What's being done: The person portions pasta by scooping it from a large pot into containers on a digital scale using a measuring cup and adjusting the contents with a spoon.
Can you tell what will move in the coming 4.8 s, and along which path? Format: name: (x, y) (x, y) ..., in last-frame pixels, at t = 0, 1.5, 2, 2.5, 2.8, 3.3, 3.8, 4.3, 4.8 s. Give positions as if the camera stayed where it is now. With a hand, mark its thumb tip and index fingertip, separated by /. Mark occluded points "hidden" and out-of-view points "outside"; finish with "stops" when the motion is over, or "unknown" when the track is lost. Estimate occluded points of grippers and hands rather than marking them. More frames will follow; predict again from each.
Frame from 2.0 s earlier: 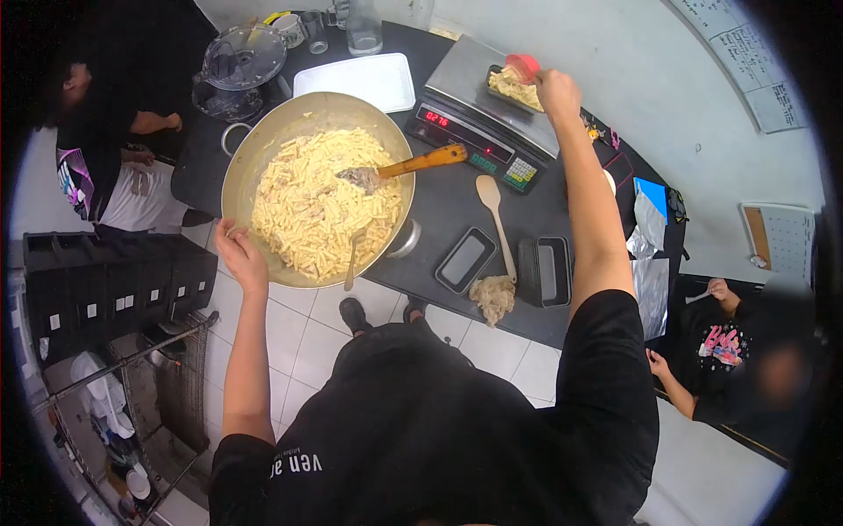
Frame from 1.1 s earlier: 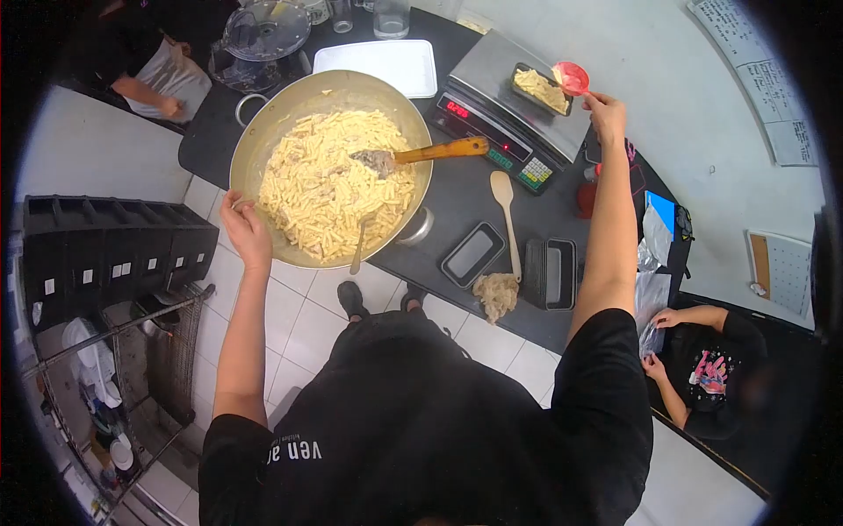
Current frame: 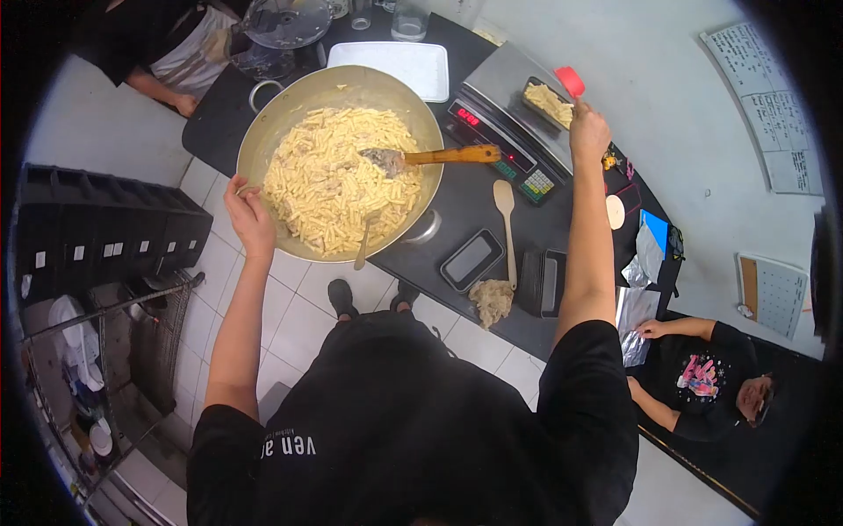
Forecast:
red measuring cup: (569, 82) (333, 142) (354, 99) (582, 87) (582, 97) (579, 97) (581, 100) stops
right hand: (574, 103)/(575, 99) (351, 139)/(354, 131) (387, 104)/(387, 104) (597, 108)/(600, 104) (594, 113)/(596, 109) (590, 112)/(592, 107) (594, 113)/(595, 108) (593, 111)/(592, 107) (593, 117)/(595, 115)

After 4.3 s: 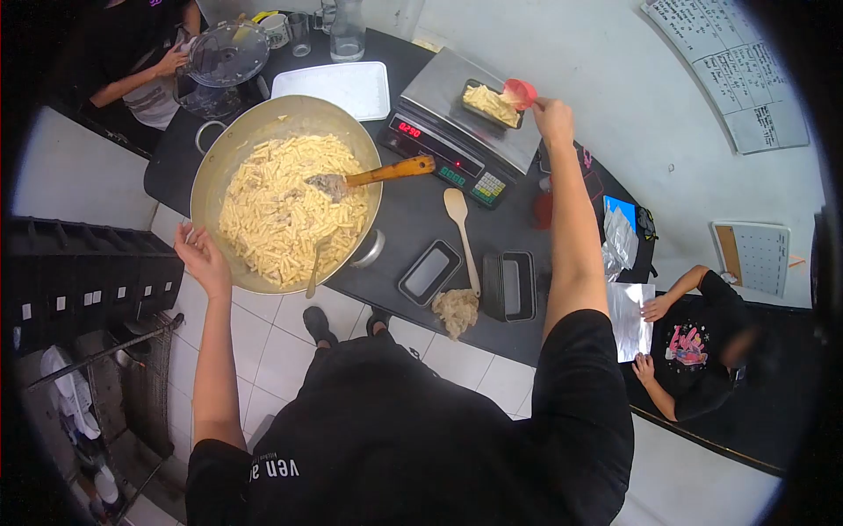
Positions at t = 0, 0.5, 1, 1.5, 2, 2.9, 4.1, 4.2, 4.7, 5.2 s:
red measuring cup: (519, 95) (521, 100) (535, 90) (308, 211) (314, 227) (325, 211) stops
metal spoon: (316, 267) (316, 267) (316, 267) (316, 267) (316, 267) (316, 267) (316, 267) (316, 267) (250, 260) (329, 248)
left hand: (205, 236)/(182, 224) (204, 237)/(181, 224) (204, 237)/(181, 225) (206, 237)/(182, 223) (207, 235)/(186, 219) (213, 234)/(189, 219) (210, 226)/(191, 213) (207, 229)/(185, 218) (210, 232)/(186, 217) (308, 113)/(279, 70)
right hand: (533, 104)/(532, 99) (535, 110)/(537, 107) (544, 106)/(543, 106) (305, 224)/(320, 218) (296, 240)/(315, 241) (404, 224)/(406, 214) (286, 260)/(291, 256) (292, 242)/(296, 237) (254, 269)/(258, 265) (347, 244)/(344, 237)

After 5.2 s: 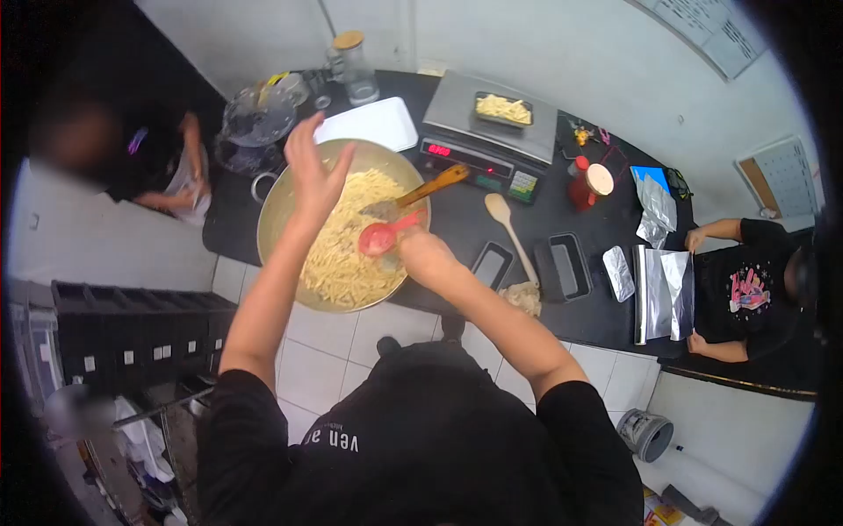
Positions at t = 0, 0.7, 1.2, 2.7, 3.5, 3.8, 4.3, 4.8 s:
small loaf pan of pasta: (503, 110) (511, 110) (503, 117) (430, 290) stops
metal spoon: (393, 262) (526, 270) (558, 233) (454, 292) (431, 304) (430, 310) (452, 292) (454, 277)
left hand: (352, 146)/(320, 116) (485, 127)/(497, 84) (479, 129)/(484, 98) (432, 318)/(401, 282) (429, 321)/(395, 289) stops
right hand: (407, 253)/(404, 248) (562, 286)/(557, 281) (579, 256)/(571, 257) (484, 301)/(472, 289) (464, 313)/(450, 300) (466, 316)/(448, 302) (485, 300)/(471, 287) (484, 289)/(472, 275)

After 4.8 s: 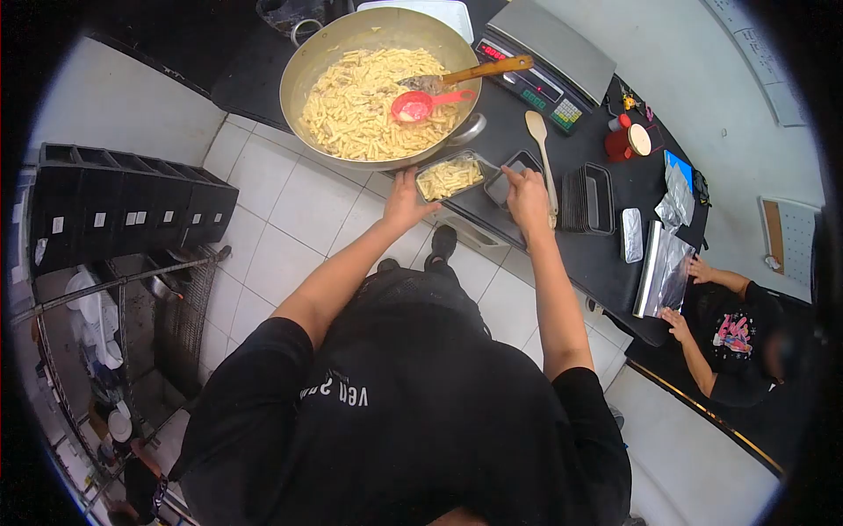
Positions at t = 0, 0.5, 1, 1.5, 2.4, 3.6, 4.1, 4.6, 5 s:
metal spoon: (487, 163) (483, 180) (480, 191) (477, 192) (499, 181) (484, 171) (478, 175) (470, 191) (463, 205)
right hand: (513, 187)/(504, 169) (510, 201)/(502, 185) (509, 205)/(498, 191) (504, 206)/(494, 193) (528, 199)/(519, 183) (498, 196)/(500, 193) (495, 198)/(496, 185) (491, 217)/(485, 200) (482, 223)/(474, 205)

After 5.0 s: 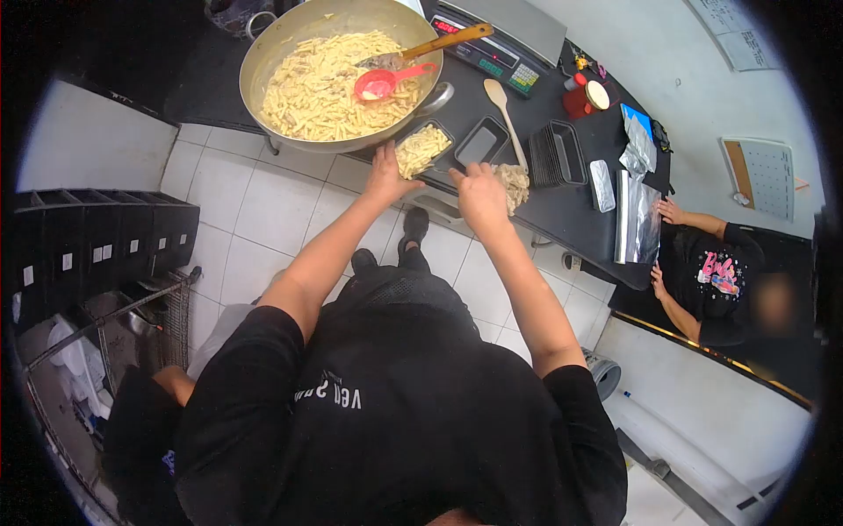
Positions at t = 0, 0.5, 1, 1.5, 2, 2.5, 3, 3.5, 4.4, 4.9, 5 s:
small loaf pan of pasta: (421, 150) (425, 147) (474, 200) (585, 231) (596, 229) stops
metal spoon: (441, 172) (462, 148) (543, 202) (625, 236) (621, 232) (611, 248) (605, 237) (608, 228) (602, 225) (627, 240) (623, 242)
left hand: (420, 187)/(389, 140) (415, 178)/(395, 137) (451, 227)/(447, 181) (565, 245)/(576, 213) (576, 244)/(587, 204) (571, 248)/(579, 208) (574, 241)/(579, 205) stops
right hand: (463, 187)/(452, 171) (482, 157)/(479, 153) (570, 222)/(560, 207) (638, 262)/(636, 249) (632, 254)/(629, 241) (622, 266)/(618, 255) (626, 250)/(620, 240) (630, 237)/(622, 227) (622, 232)/(616, 223) (641, 249)/(635, 244) (637, 251)/(631, 246)

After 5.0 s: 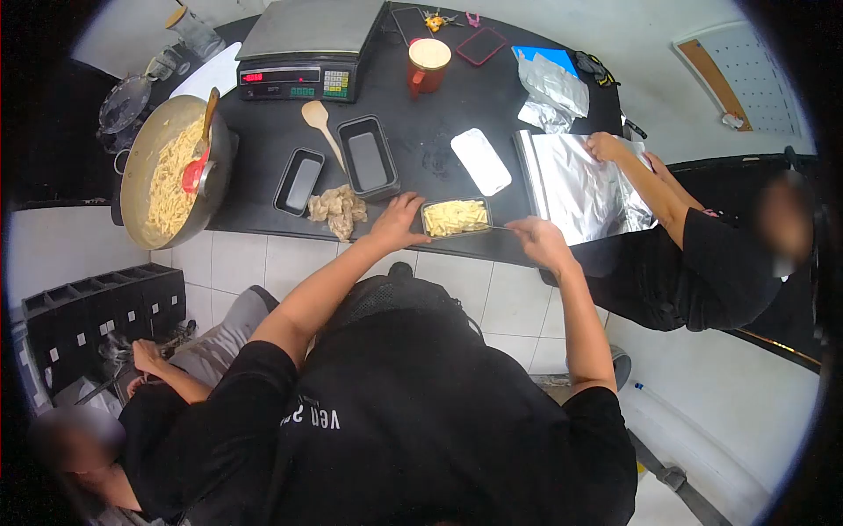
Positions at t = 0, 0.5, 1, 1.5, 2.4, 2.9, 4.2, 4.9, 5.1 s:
small loaf pan of pasta: (456, 217) (456, 218) (458, 219) (455, 219) (454, 219) (455, 219) (437, 215) stops
metal spoon: (491, 227) (497, 217) (489, 210) (476, 217) (496, 216) (503, 229) (304, 140) hidden hidden
left hand: (427, 241)/(422, 198) (427, 241)/(422, 199) (433, 243)/(429, 199) (432, 242)/(427, 201) (431, 241)/(425, 200) (432, 241)/(426, 199) outside/(489, 508) outside outside
right hand: (518, 233)/(510, 228) (521, 230)/(514, 222) (516, 231)/(508, 219) (505, 241)/(493, 226) (526, 243)/(518, 230) (535, 250)/(524, 233) (349, 146)/(339, 137) (187, 181)/(185, 179) (192, 180)/(197, 175)

